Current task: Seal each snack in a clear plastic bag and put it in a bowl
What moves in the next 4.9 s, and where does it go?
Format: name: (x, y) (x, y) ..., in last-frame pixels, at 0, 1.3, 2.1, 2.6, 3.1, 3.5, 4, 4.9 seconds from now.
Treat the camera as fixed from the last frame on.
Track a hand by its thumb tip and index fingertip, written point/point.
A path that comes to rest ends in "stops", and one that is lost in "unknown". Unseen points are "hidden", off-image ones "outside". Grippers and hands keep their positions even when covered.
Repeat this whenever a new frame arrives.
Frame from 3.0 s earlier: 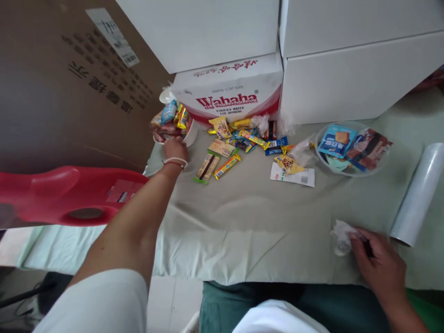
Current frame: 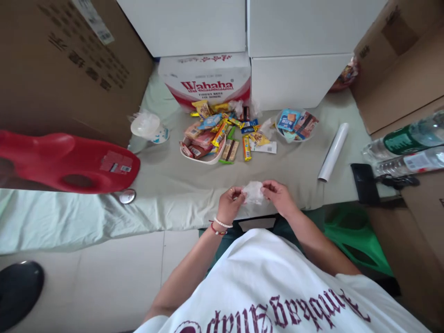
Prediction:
clear plastic bag: (254, 192) (247, 198) (254, 196) (260, 192) (242, 196) (250, 193) (253, 195) (247, 197)
green-edged cracker packet: (230, 151) (230, 151) (230, 151) (230, 151) (230, 151) (230, 151) (228, 152) (247, 185)
left hand: (248, 193)/(243, 194) (250, 200)/(252, 201) (251, 193)/(251, 200) (239, 195)/(236, 196) (208, 190)/(201, 193) (239, 198)/(235, 183) (243, 204)/(235, 183) (230, 203)/(221, 180)
right hand: (259, 189)/(260, 188) (262, 190)/(261, 194) (269, 185)/(267, 186) (285, 181)/(284, 182) (272, 175)/(270, 176) (279, 171)/(277, 173) (232, 154)/(223, 153) (240, 157)/(239, 152)

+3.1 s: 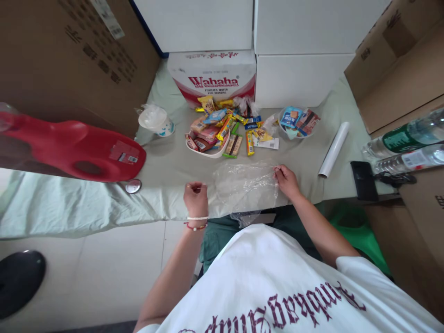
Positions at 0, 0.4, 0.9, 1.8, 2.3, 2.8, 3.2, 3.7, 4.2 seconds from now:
clear plastic bag: (244, 188) (252, 187) (255, 188) (249, 190) (247, 188) (246, 189) (242, 190) (244, 188) (246, 192)
green-edged cracker packet: (234, 145) (234, 145) (232, 146) (249, 179) (249, 179) (250, 181) (247, 182) (273, 173) (247, 185)
green-edged cracker packet: (234, 129) (234, 129) (234, 129) (234, 129) (233, 127) (249, 178) (246, 181) (272, 171) (247, 184)
left hand: (212, 181)/(206, 184) (241, 190)/(238, 177) (245, 196)/(238, 176) (232, 195)/(224, 173) (232, 196)/(223, 174) (229, 198)/(222, 176) (230, 193)/(232, 180) (235, 200)/(227, 181) (234, 200)/(227, 181)
right hand: (274, 168)/(272, 171) (281, 166)/(279, 168) (236, 148)/(226, 147) (243, 151)/(242, 146) (239, 131)/(241, 128) (260, 173)/(262, 179) (253, 188)/(244, 175) (274, 180)/(271, 170) (252, 192)/(245, 177)

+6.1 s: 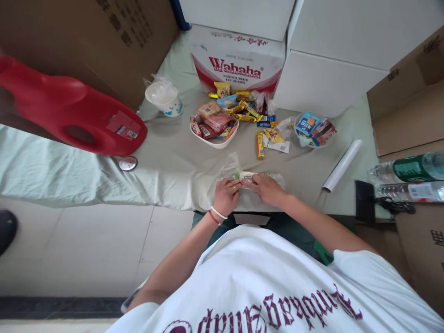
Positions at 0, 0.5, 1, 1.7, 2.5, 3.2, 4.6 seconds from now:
clear plastic bag: (251, 181) (249, 186) (262, 184) (251, 179) (249, 177) (309, 130) (309, 129)
green-edged cracker packet: (250, 178) (250, 181) (256, 180) (251, 179) (249, 177) (309, 130) (309, 129)
right hand: (253, 187)/(242, 185) (253, 191)/(240, 189) (253, 195)/(246, 194) (261, 176)/(260, 178) (240, 185)/(245, 177) (317, 114)/(317, 120) (259, 100)/(261, 103)

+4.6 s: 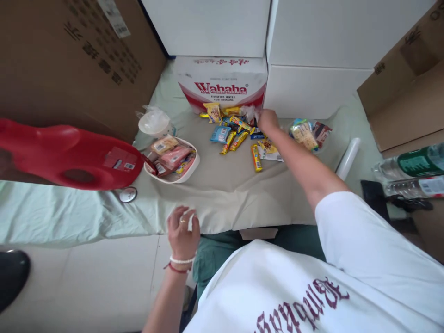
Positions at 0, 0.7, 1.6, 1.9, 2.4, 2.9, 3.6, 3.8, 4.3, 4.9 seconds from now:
clear plastic bag: (258, 116) (271, 198) (259, 206) (268, 205) (262, 209) (263, 217) (246, 209) (236, 200) (245, 202) (242, 195)
left hand: (195, 216)/(196, 212) (273, 212)/(266, 195) (250, 205)/(248, 207) (232, 200)/(234, 211) (257, 195)/(255, 186) (251, 200)/(240, 195) (234, 203)/(243, 211) (230, 203)/(238, 205) (222, 202)/(222, 198) (241, 211)/(238, 194)
right hand: (249, 115)/(252, 117) (278, 208)/(281, 205) (270, 206)/(272, 205) (282, 205)/(282, 201) (281, 238)/(279, 231) (269, 208)/(270, 206) (267, 169)/(263, 164) (248, 187)/(249, 193) (257, 191)/(260, 193) (248, 199)/(249, 192)

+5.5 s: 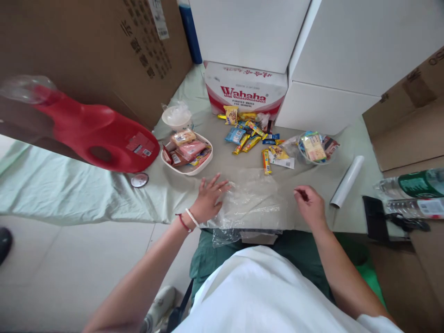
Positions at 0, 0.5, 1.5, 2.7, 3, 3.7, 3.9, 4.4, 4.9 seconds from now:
clear plastic bag: (251, 203) (251, 199) (244, 203) (243, 207) (249, 205) (249, 205) (249, 204) (248, 200) (244, 200)
yellow snack bars: (266, 161) (266, 160) (241, 151) (247, 150) (255, 143) (256, 187) (245, 201) (241, 199) (250, 201)
left hand: (221, 202)/(232, 187) (233, 204)/(233, 187) (227, 203)/(231, 188) (231, 208)/(228, 187) (236, 203)/(227, 181) (236, 210)/(225, 185) (235, 210)/(225, 185) (235, 209)/(226, 185) (236, 215)/(225, 186)
right hand: (294, 192)/(292, 190) (265, 168)/(265, 168) (245, 147)/(241, 146) (251, 153)/(246, 147) (255, 152)/(259, 144) (264, 194)/(262, 189) (250, 207)/(247, 201) (238, 202)/(241, 194) (254, 209)/(249, 198)

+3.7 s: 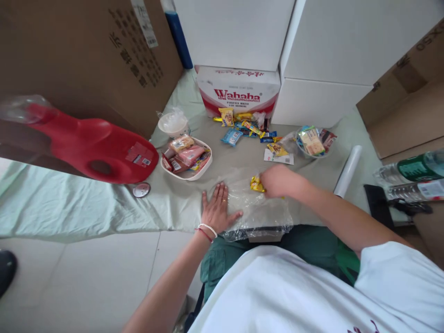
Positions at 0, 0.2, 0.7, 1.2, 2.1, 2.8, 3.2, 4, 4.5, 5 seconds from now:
clear plastic bag: (253, 203) (254, 203) (252, 199) (249, 199) (250, 198) (250, 196) (250, 191) (251, 195) stops
yellow snack bars: (259, 185) (250, 200) (245, 199) (254, 200) (244, 200) (252, 199) (252, 199) (251, 200) (247, 199) (249, 195)
left hand: (241, 210)/(228, 187) (241, 210)/(228, 187) (240, 210)/(229, 187) (242, 215)/(228, 188) (239, 213)/(227, 187) (221, 215)/(222, 216) (202, 200)/(199, 196) (248, 208)/(255, 197) (247, 206)/(250, 205) (222, 187)/(218, 182)
right hand: (267, 192)/(265, 187) (255, 206)/(251, 200) (243, 202)/(244, 194) (259, 207)/(253, 197) (246, 208)/(241, 192) (278, 204)/(273, 204) (282, 186)/(281, 186) (253, 190)/(250, 191) (250, 198)/(241, 195) (249, 209)/(241, 207)

